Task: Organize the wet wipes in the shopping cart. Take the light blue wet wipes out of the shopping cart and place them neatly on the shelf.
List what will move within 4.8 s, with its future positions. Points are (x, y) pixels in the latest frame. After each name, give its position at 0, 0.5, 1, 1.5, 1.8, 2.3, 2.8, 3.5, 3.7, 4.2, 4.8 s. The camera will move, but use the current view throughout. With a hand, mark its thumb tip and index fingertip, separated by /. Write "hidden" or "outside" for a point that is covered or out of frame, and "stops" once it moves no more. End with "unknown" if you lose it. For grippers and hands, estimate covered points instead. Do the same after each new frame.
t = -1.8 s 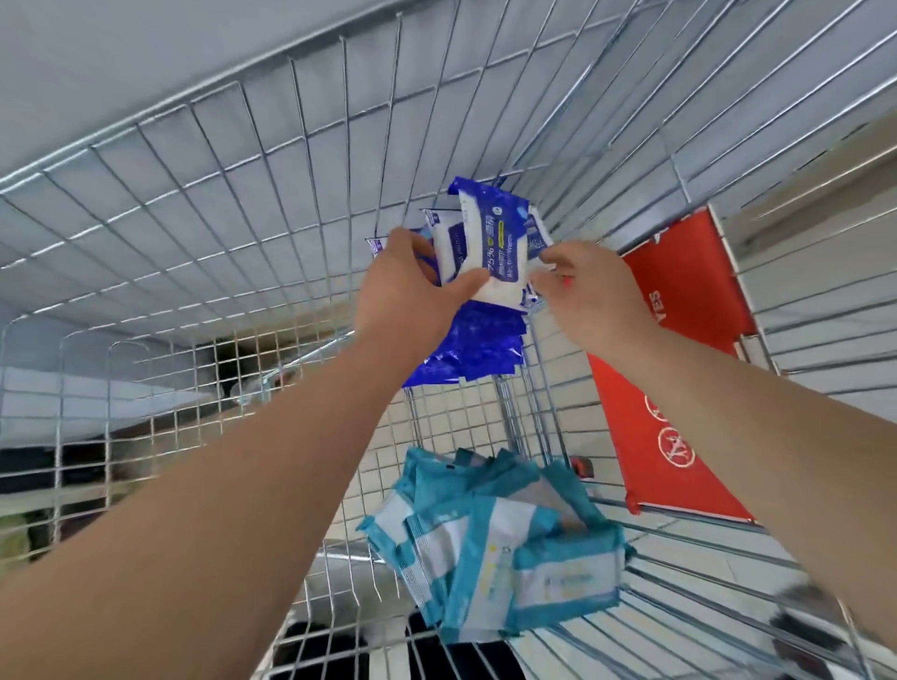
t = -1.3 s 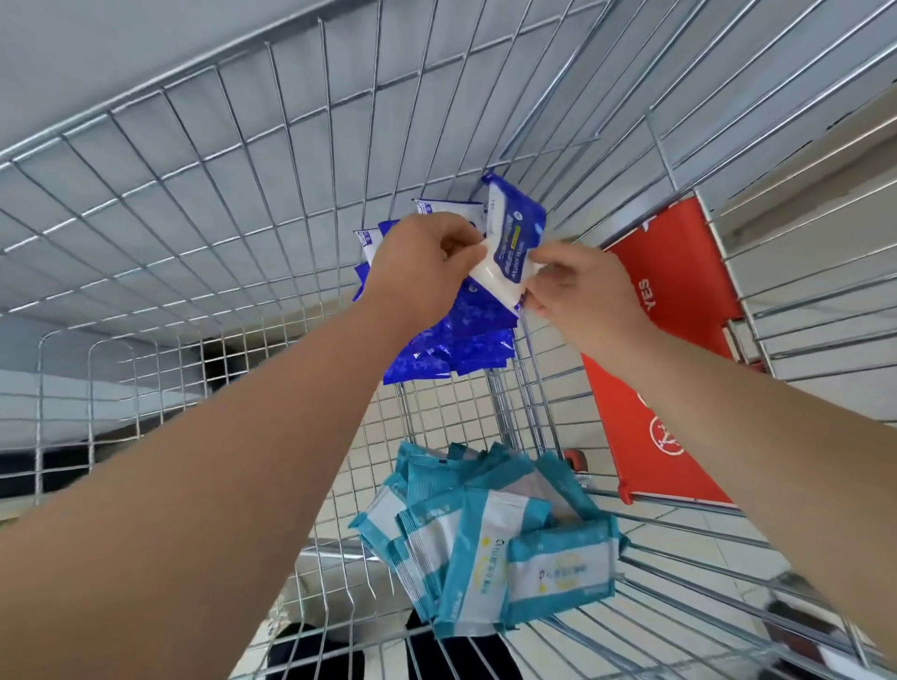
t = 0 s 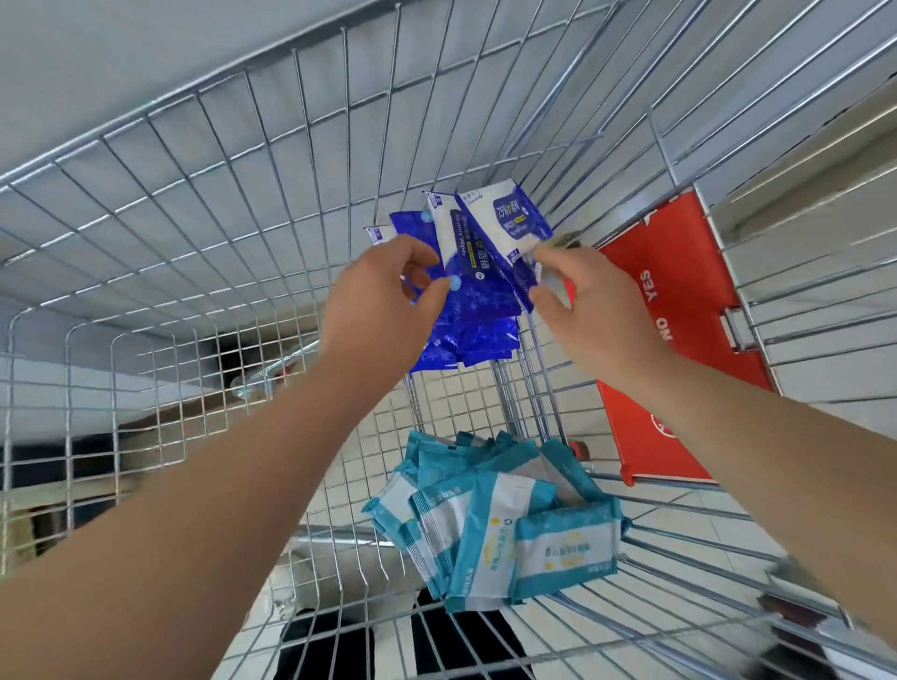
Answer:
dark blue and white wipes pack: (509, 231) (550, 259) (550, 259) (550, 259) (550, 259) (550, 259) (550, 259) (550, 259) (550, 259) (550, 259) hidden
pair of light blue wipes packs: (492, 540) (492, 540) (448, 499) (378, 447) (371, 401) (356, 413) (405, 409) (267, 451) outside hidden hidden
light blue wipes pack: (547, 471) (540, 476) (535, 481) (497, 442) (458, 420) (446, 418) (505, 401) (451, 421) (330, 403) hidden hidden
light blue wipes pack: hidden hidden hidden (419, 422) (419, 422) (419, 422) (465, 408) (418, 429) (334, 405) hidden hidden
left hand: (445, 276)/(438, 264) (500, 514)/(479, 472) (427, 467)/(429, 462) (404, 458)/(368, 420) (383, 411)/(370, 391) (361, 419)/(349, 399) (395, 409)/(386, 388) (276, 451)/(259, 454) (32, 499)/outside unknown
right hand: (536, 288)/(529, 252) (551, 513)/(525, 462) (564, 530)/(552, 506) (514, 417)/(517, 414) (476, 425)/(485, 418) (458, 419)/(460, 418) (508, 408)/(509, 409) (465, 432)/(464, 430) (365, 394)/(381, 383) unknown

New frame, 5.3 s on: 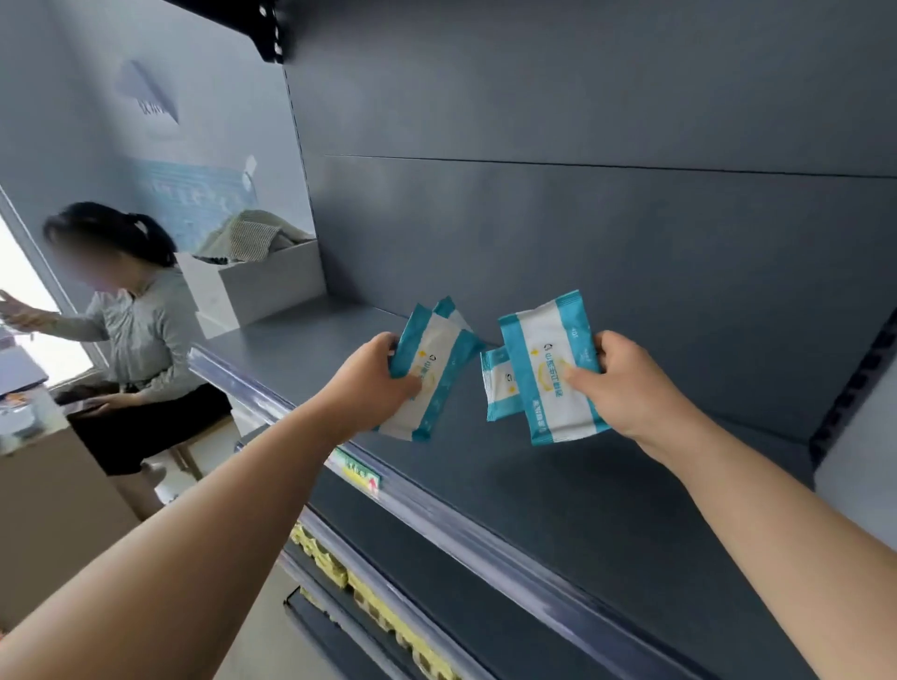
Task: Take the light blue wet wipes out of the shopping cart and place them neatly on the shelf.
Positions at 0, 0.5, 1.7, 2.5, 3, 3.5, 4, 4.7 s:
pair of light blue wipes packs: (429, 373) (414, 326) (407, 305) (387, 281) stops
light blue wipes pack: (555, 369) (487, 337) (457, 314) (435, 302) (449, 314) (450, 303) (408, 297) (398, 310)
light blue wipes pack: (505, 383) (434, 334) (384, 291) (331, 257) (315, 264) (321, 264) (283, 229) (283, 229)
left hand: (418, 378)/(412, 349) (406, 324)/(411, 305) (396, 307)/(387, 296) (396, 297)/(403, 293) (381, 306)/(388, 288) (383, 300)/(381, 285) (388, 306)/(387, 310) (382, 311)/(371, 297)
right hand: (567, 366)/(566, 355) (495, 336)/(497, 330) (463, 314)/(464, 308) (435, 305)/(437, 295) (451, 317)/(453, 307) (449, 306)/(452, 299) (410, 311)/(414, 306) (418, 310)/(431, 305)

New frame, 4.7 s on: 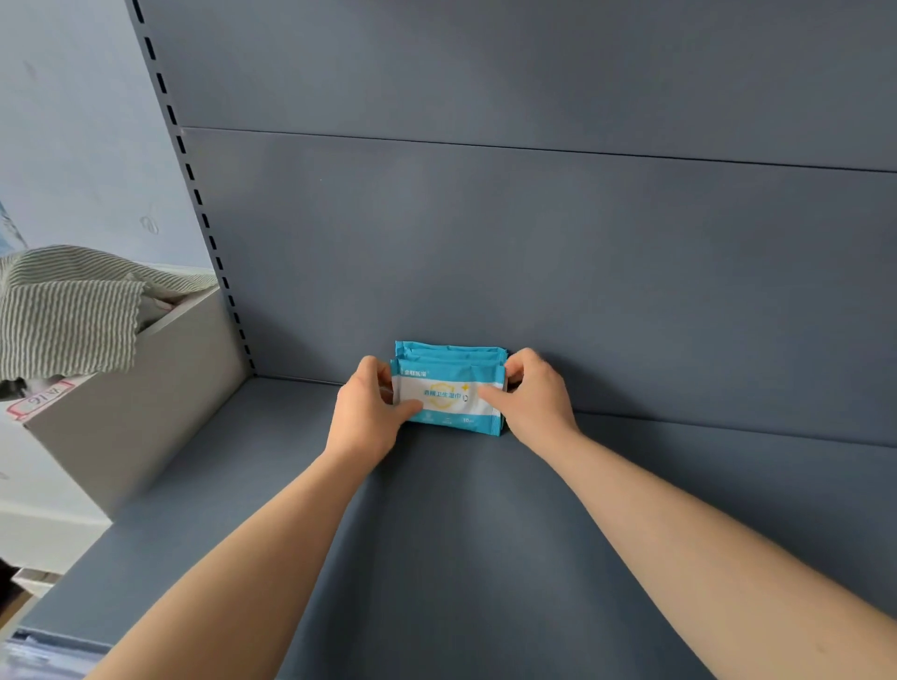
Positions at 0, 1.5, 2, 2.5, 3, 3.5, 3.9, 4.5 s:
left hand: (417, 403)/(392, 384) outside outside outside outside outside outside outside
right hand: (483, 389)/(503, 378) outside outside outside outside outside outside outside

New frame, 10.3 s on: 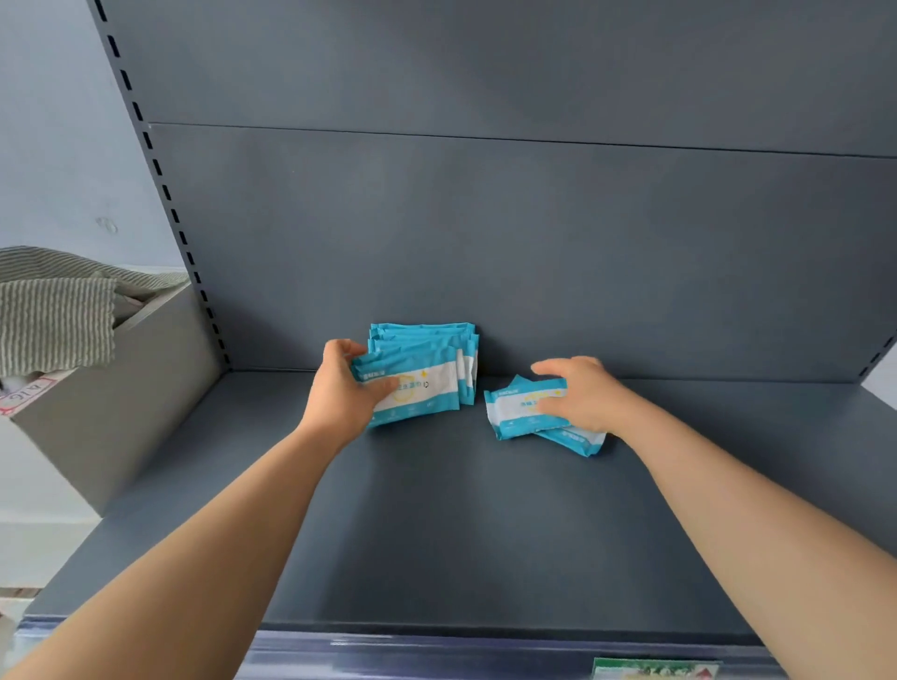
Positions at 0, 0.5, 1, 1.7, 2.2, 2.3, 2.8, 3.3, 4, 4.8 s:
pair of light blue wipes packs: (412, 383) (406, 385) (387, 386) (426, 360) stops
light blue wipes pack: (531, 408) (494, 390) (447, 397) (414, 398) (426, 362) (426, 362) (426, 362) hidden hidden hidden
light blue wipes pack: (569, 433) (569, 433) (553, 417) (489, 389) (430, 395) (427, 394) (425, 403) (435, 406) stops
left hand: (395, 376)/(364, 349) (390, 383)/(358, 361) (421, 407)/(380, 384) (409, 394)/(383, 388) (404, 413)/(384, 368) (401, 411)/(385, 363) (416, 406)/(382, 365) (421, 378)/(402, 342) outside outside
right hand: (540, 402)/(533, 366) (490, 392)/(482, 372) (517, 382)/(525, 351) (511, 410)/(521, 384) (461, 410)/(471, 383) (453, 407)/(465, 377) (452, 404)/(455, 361) (509, 397)/(516, 359) outside outside

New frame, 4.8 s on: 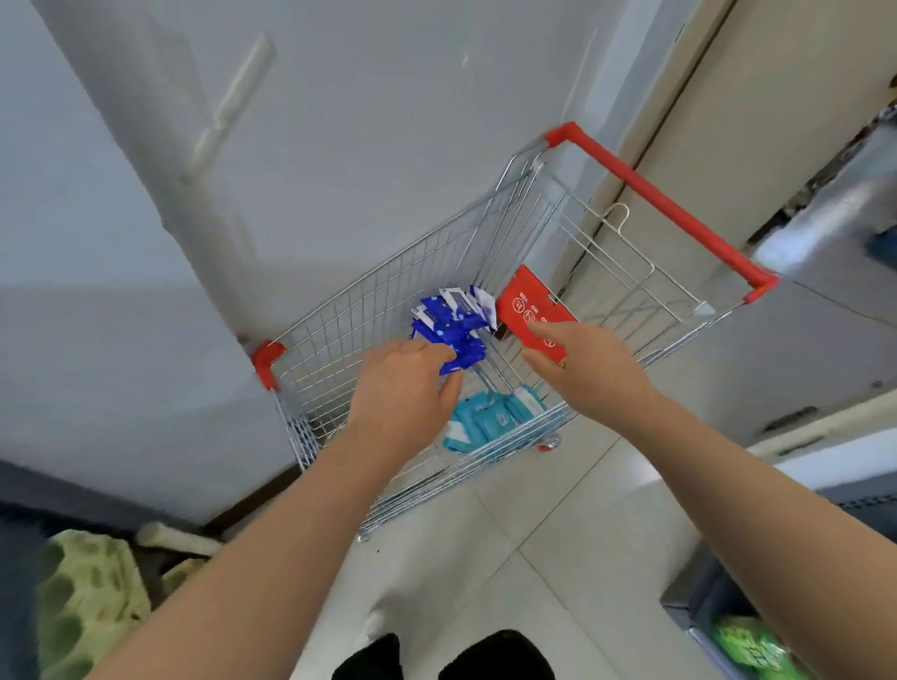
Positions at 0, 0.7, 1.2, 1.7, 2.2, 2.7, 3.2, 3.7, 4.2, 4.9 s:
pair of light blue wipes packs: (484, 422) (484, 422) (502, 427) (491, 415) (478, 386) (398, 315) hidden hidden hidden hidden
pair of light blue wipes packs: (523, 407) (523, 407) (532, 412) (533, 411) (519, 373) (467, 261) hidden hidden hidden hidden
left hand: (459, 362)/(450, 355) (485, 394)/(477, 388) (495, 421)/(487, 419) (481, 410)/(468, 406) (466, 385)/(457, 368) (378, 308)/(358, 288) unknown
right hand: (524, 344)/(523, 318) (524, 372)/(514, 365) (530, 399)/(509, 397) (530, 410)/(518, 397) (515, 367)/(513, 359) (453, 251)/(459, 244) unknown

